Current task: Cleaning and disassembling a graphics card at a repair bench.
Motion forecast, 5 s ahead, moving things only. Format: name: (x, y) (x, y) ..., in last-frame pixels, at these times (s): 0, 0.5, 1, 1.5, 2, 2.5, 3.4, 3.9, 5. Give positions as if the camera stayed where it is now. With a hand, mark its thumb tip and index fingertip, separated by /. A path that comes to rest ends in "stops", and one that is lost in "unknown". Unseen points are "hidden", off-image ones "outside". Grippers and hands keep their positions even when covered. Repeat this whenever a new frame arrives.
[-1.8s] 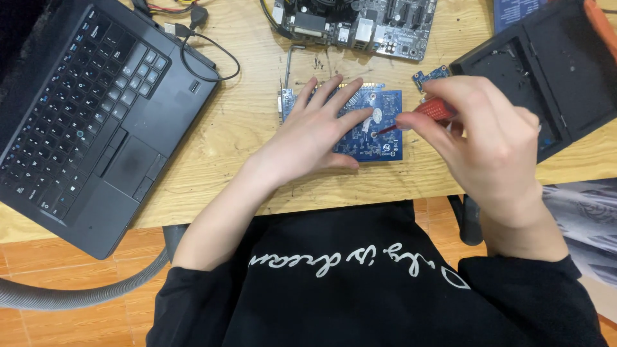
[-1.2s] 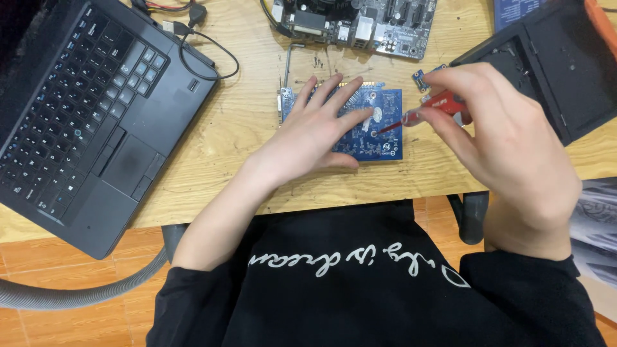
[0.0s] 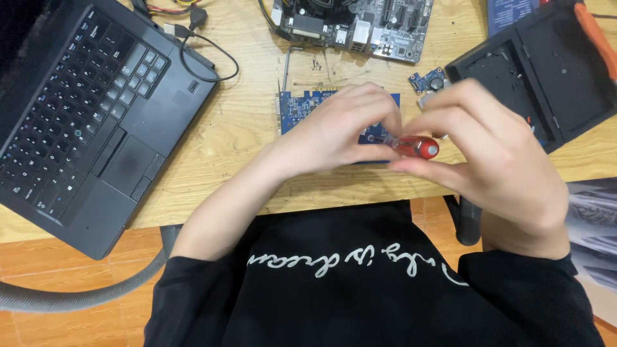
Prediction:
left hand: (395, 165)/(395, 135) (394, 168)/(401, 131) (386, 173)/(405, 134) (400, 168)/(401, 131) (395, 169)/(410, 127) (390, 162)/(406, 128) (394, 162)/(401, 128) (398, 167)/(404, 133) (393, 160)/(399, 124)
right hand: (393, 171)/(408, 122) (401, 172)/(406, 130) (404, 166)/(398, 136) (399, 171)/(403, 127) (403, 169)/(411, 114) (406, 152)/(401, 116) (399, 164)/(397, 116) (394, 172)/(397, 118) (393, 162)/(402, 103)

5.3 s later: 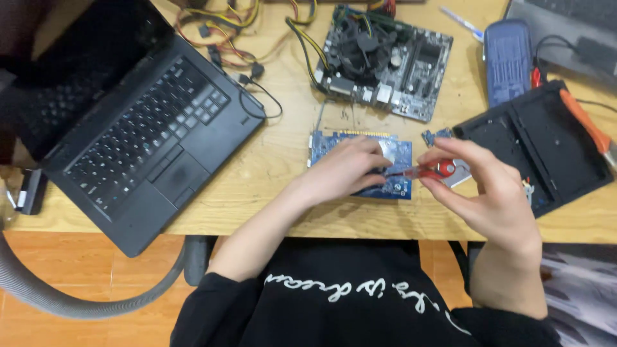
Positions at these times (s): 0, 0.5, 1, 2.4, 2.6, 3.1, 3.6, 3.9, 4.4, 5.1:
red-handled screwdriver: (426, 171) (425, 175) (460, 179) (494, 140) (419, 133) (402, 123) (380, 127) (368, 104) stops
left hand: (382, 183)/(389, 164) (381, 181)/(383, 172) (386, 178)/(383, 169) (337, 179)/(334, 125) (335, 182)/(333, 130) (334, 181)/(333, 133) (335, 181)/(333, 134) (335, 181)/(333, 135) (341, 156)/(340, 113) (363, 133)/(365, 103)
right hand: (423, 181)/(438, 136) (426, 188)/(435, 147) (479, 195)/(520, 149) (504, 131)/(517, 117) (432, 121)/(446, 113) (408, 112)/(420, 106) (372, 123)/(382, 108) (360, 103)/(368, 76) (353, 103)/(363, 76) (365, 103)/(366, 65)

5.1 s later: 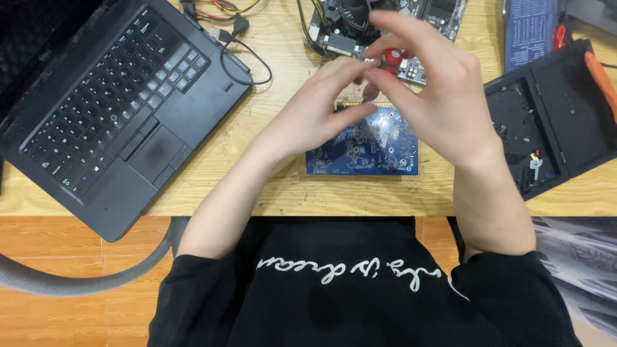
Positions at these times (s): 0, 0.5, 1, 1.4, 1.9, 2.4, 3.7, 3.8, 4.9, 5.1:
red-handled screwdriver: (382, 73) (375, 72) (380, 75) (386, 77) (378, 82) (386, 82) (396, 85) (451, 92) (585, 120) (581, 130)
blue graphics card: (362, 139) (362, 139) (362, 139) (362, 139) (362, 139) (362, 139) (362, 139) (362, 139) (396, 138) (373, 140)
left hand: (369, 107)/(373, 71) (377, 104)/(374, 56) (373, 101)/(380, 61) (374, 105)/(380, 71) (373, 107)/(374, 80) (376, 110)/(377, 78) (352, 121)/(354, 110) (354, 117)/(354, 109) (379, 125)/(386, 104) (350, 135)/(352, 103)
right hand: (375, 73)/(380, 23) (375, 74)/(378, 43) (379, 75)/(387, 36) (377, 73)/(383, 32) (371, 85)/(376, 48) (370, 90)/(377, 46) (390, 94)/(409, 30) (434, 95)/(464, 38) (558, 110)/(573, 95) (589, 122)/(615, 98)

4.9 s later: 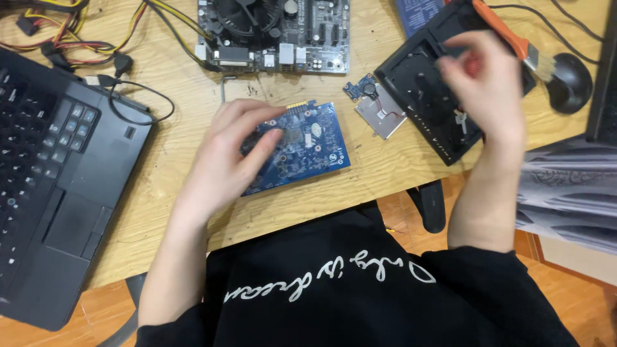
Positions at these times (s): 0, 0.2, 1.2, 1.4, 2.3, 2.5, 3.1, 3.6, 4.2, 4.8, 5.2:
red-handled screwdriver: (471, 66) (466, 79) (281, 134) (281, 131) (265, 166) (265, 169) (272, 169) (271, 165) (286, 175) (273, 160) (275, 163)
blue graphics card: (291, 147) (279, 152) (273, 150) stops
left hand: (278, 136)/(279, 112) (258, 151)/(250, 118) (270, 188)/(255, 124) (270, 188)/(256, 124) (269, 188)/(255, 124) (268, 181)/(259, 127) (274, 173)/(266, 156) (272, 172)/(274, 152) (272, 172)/(272, 151) (274, 176)/(270, 154) (273, 178)/(269, 156)
right hand: (447, 63)/(455, 46) (470, 70)/(482, 43) (279, 135)/(277, 112) (278, 131)/(278, 106) (275, 182)/(252, 164) (267, 185)/(248, 155) (262, 181)/(239, 162) (261, 177)/(243, 151) (266, 196)/(244, 170) (262, 177)/(239, 146) (266, 183)/(237, 146)

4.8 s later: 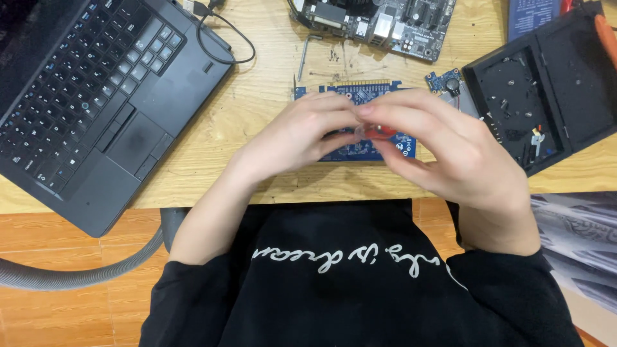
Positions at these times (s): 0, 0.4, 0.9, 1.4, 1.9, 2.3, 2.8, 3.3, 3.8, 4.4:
red-handled screwdriver: (374, 131) (373, 136) (377, 144) (380, 123) (436, 118) (517, 115) (556, 114) hidden hidden (546, 73)
blue graphics card: (355, 122) (355, 122) (355, 122) (355, 122) (355, 122) (355, 122) (363, 120) (366, 118) (332, 62) (315, 61)
left hand: (358, 148)/(362, 125) (357, 150)/(361, 126) (355, 145)/(358, 130) (352, 146)/(355, 125) (349, 142)/(347, 132) (390, 166)/(391, 162) (364, 168)/(378, 91) (359, 167)/(373, 89) (323, 109)/(327, 41) (297, 101)/(319, 34)
right hand: (364, 145)/(364, 105) (364, 153)/(362, 104) (363, 153)/(366, 94) (364, 137)/(372, 82) (407, 136)/(437, 85) (396, 171)/(405, 152) (527, 106)/(537, 101) (565, 79)/(578, 51) (514, 93)/(525, 72) (309, 89)/(313, 76)

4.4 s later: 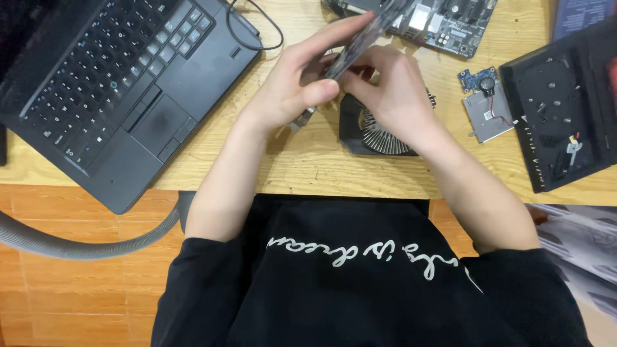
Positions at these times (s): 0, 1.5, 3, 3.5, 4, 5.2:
blue graphics card: (353, 50) (368, 64) (328, 68) (332, 75) (329, 71) (328, 79)
left hand: (332, 90)/(359, 21) (342, 124)/(366, 50) (331, 72)/(336, 25) (340, 71)/(341, 29) (329, 87)/(334, 31) (329, 98)/(352, 33)
right hand: (341, 79)/(346, 66) (345, 95)/(346, 68) (342, 84)/(346, 73) (343, 92)/(346, 73) (339, 78)/(344, 68) (343, 90)/(350, 85)

